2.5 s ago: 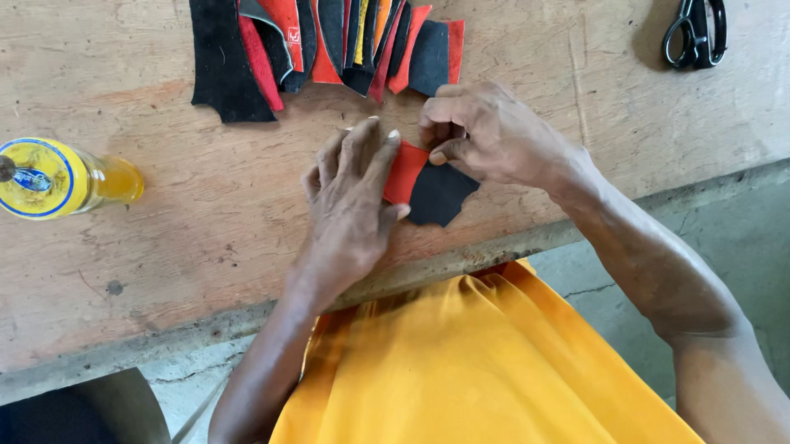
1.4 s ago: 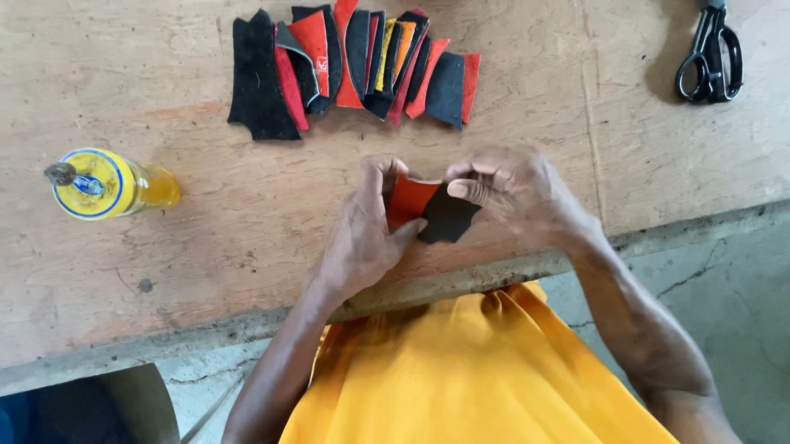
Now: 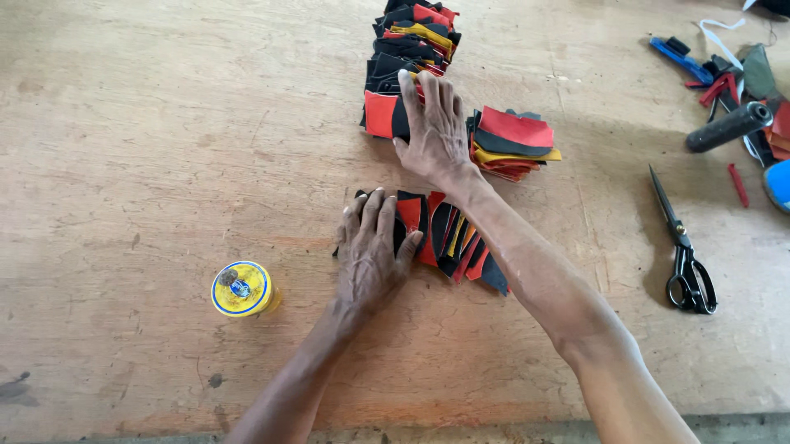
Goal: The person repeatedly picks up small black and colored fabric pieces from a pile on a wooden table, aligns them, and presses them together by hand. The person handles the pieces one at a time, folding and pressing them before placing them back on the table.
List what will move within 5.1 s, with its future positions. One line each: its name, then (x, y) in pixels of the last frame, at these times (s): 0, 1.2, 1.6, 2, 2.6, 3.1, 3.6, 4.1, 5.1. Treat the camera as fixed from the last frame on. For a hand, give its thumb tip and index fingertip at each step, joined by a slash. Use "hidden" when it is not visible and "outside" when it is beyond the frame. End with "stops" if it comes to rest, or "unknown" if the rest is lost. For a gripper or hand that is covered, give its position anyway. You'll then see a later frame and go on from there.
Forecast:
joined red and black fabric panel: (391, 116) (417, 125) (417, 125) (417, 125) (417, 125) hidden hidden hidden hidden
black angular fabric piece: (494, 275) (512, 246) (520, 266) (485, 295) (471, 295) (460, 306) stops
red squarish fabric piece: hidden (523, 243) (519, 293) (493, 302) (519, 294) (499, 312) (492, 313) stops
left hand: (418, 235)/(388, 197) (489, 252)/(499, 215) (480, 241)/(504, 234) (465, 288)/(481, 270) (465, 292)/(459, 256) (462, 297)/(464, 275) stops
right hand: (400, 142)/(408, 75) (502, 249)/(515, 210) (519, 291)/(512, 268) (499, 343)/(478, 315) (522, 289)/(520, 267) (498, 301)/(496, 283) (488, 300)/(487, 284) stops

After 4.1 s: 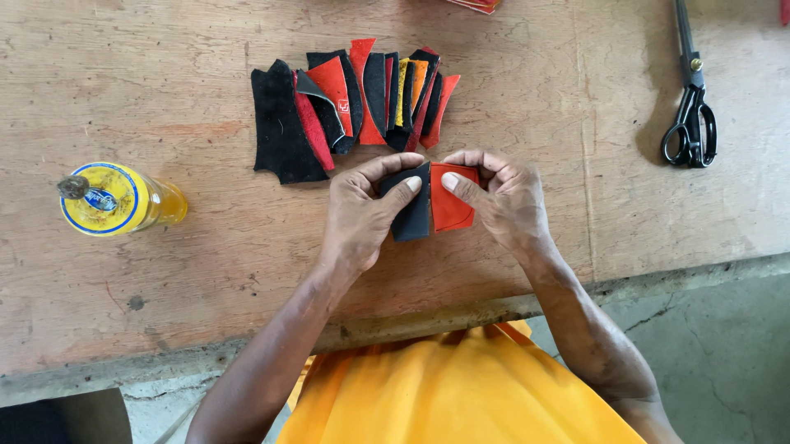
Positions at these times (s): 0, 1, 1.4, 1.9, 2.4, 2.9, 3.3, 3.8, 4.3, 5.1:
black angular fabric piece: (411, 205) (411, 204) (411, 205) (411, 206) (410, 216) (408, 225) (414, 211) (415, 216) (411, 207) (428, 231)
red squarish fabric piece: (453, 199) (451, 201) (451, 201) (450, 203) (450, 210) (450, 222) (457, 205) (458, 209) (454, 208) (462, 205)
left hand: (419, 180)/(420, 157) (418, 181)/(418, 158) (417, 181)/(418, 159) (419, 183)/(420, 161) (422, 189)/(420, 165) (426, 191)/(421, 170) (425, 198)/(415, 158) (426, 198)/(416, 163) (427, 195)/(412, 169) (431, 203)/(430, 188)
right hand: (446, 180)/(446, 162) (443, 182)/(443, 164) (444, 182)/(442, 165) (442, 185)/(442, 167) (443, 186)/(441, 177) (438, 192)/(440, 188) (448, 190)/(443, 173) (445, 200)/(445, 178) (439, 198)/(442, 180) (445, 199)/(444, 170)

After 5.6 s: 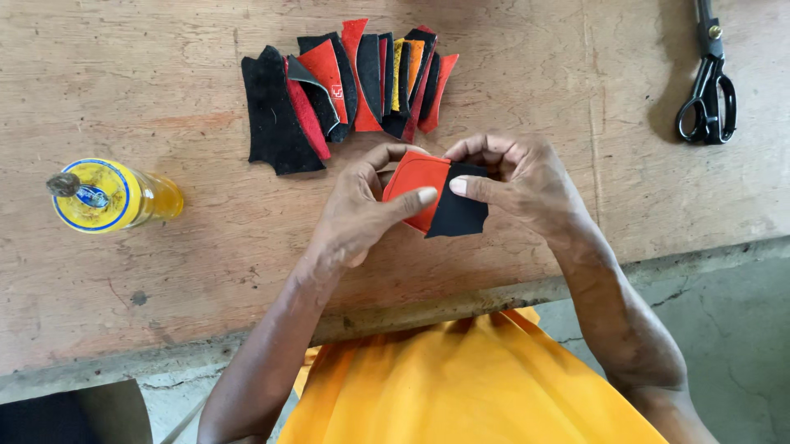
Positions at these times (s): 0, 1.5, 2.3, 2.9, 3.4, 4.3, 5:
black angular fabric piece: (460, 203) (447, 195) (444, 199) (441, 199) (442, 202) (452, 212) (456, 192)
red squarish fabric piece: (416, 189) (402, 196) (400, 197) (397, 196) (397, 200) (409, 217) (411, 198)
left hand: (432, 197)/(424, 159) (415, 178)/(394, 143) (419, 179)/(393, 143) (414, 174)/(397, 145) (416, 178)/(399, 146) (419, 187)/(403, 151) (424, 188)/(420, 164)
right hand: (456, 182)/(452, 155) (442, 181)/(439, 160) (441, 173)/(436, 166) (440, 174)/(436, 167) (438, 177)/(434, 171) (438, 178)/(438, 183) (447, 190)/(438, 184)

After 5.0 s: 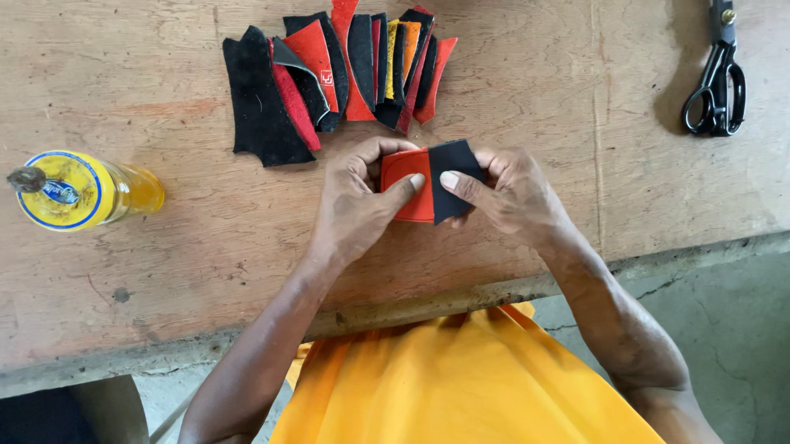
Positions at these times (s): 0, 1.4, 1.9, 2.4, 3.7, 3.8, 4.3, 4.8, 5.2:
black angular fabric piece: (454, 180) (448, 171) (452, 167) (449, 171) (437, 222) (437, 220) (437, 224) (436, 225) (439, 218)
red squarish fabric piece: (407, 185) (422, 178) stops
left hand: (421, 175)/(418, 150) (417, 181)/(423, 143) (413, 181)/(422, 144) (414, 178)/(421, 142) (405, 220)/(400, 181) (409, 224)/(400, 185) (406, 222)/(399, 184) stops
right hand: (445, 178)/(435, 172) (483, 181)/(448, 134) (489, 190)/(434, 158) (502, 219)/(436, 194) (421, 195)/(442, 148) (426, 187)/(444, 157) (435, 202)/(441, 153) (430, 192)/(444, 155) (441, 191)/(443, 154)

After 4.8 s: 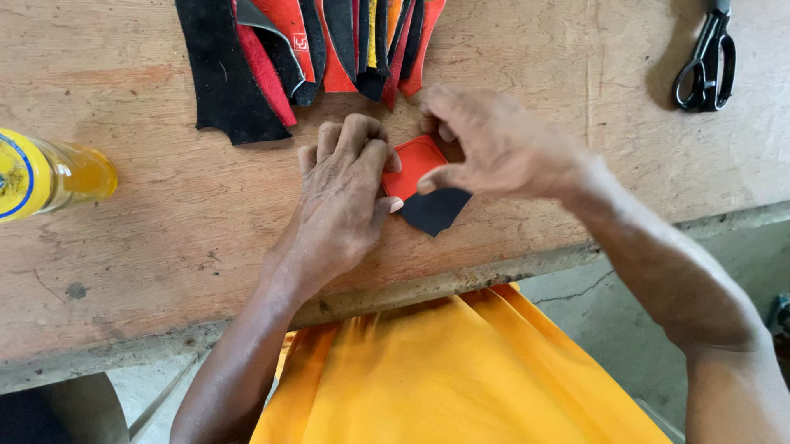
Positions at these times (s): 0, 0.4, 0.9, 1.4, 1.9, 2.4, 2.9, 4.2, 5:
black angular fabric piece: (436, 210) (437, 202) (439, 200) (444, 195) (411, 174) (400, 168) (385, 108) outside outside
red squarish fabric piece: (413, 166) (415, 162) (416, 163) (435, 144) (416, 115) (437, 115) (444, 103) outside outside
red tapered fabric piece: (422, 47) (422, 47) (422, 47) (422, 47) (422, 47) (422, 47) (422, 47) (422, 47) (455, 46)
left hand: (401, 208)/(393, 167) (398, 202)/(396, 166) (400, 203)/(398, 144) (427, 178)/(395, 106) (386, 129)/(369, 97) (388, 122)/(379, 82) (372, 59)/(350, 4) (369, 43)/outside (430, 15)/outside
right hand: (428, 174)/(441, 133) (438, 172)/(440, 133) (500, 98)/(486, 87) (453, 166)/(443, 128) (478, 130)/(469, 78) (444, 170)/(438, 123) (435, 119)/(442, 52) outside outside

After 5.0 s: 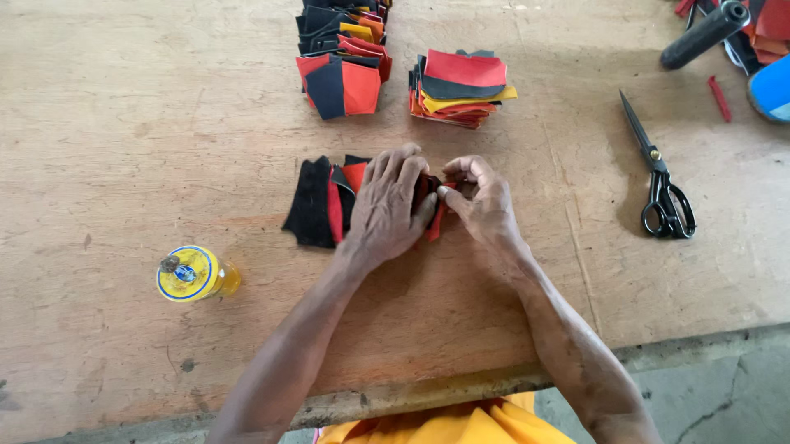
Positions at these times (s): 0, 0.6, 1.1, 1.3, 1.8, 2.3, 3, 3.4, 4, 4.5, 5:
black rounded fabric piece: (433, 190) (437, 184) (469, 154) (431, 157) (428, 172) (422, 200) (419, 243) (402, 254) (392, 264) stops
red tapered fabric piece: (442, 210) (445, 203) (484, 172) (443, 180) (445, 187) (460, 217) (466, 253) (447, 262) (440, 268) (444, 263) (441, 268)
left hand: (432, 197)/(423, 164) (431, 194)/(421, 169) (432, 179)/(411, 131) (438, 189)/(417, 140) (431, 197)/(429, 148) (429, 205)/(434, 190) (421, 249)/(406, 213) (415, 260)/(401, 225) (400, 251)/(387, 234) (397, 251)/(399, 228) (408, 256)/(401, 226)
right hand: (440, 186)/(445, 169) (446, 184)/(452, 165) (497, 168)/(503, 152) (454, 185)/(460, 170) (452, 198)/(440, 175) (451, 225)/(463, 216) (473, 245)/(474, 227) (457, 247)/(455, 236) (456, 254)/(456, 243) (462, 249)/(464, 236) (455, 254)/(456, 242)

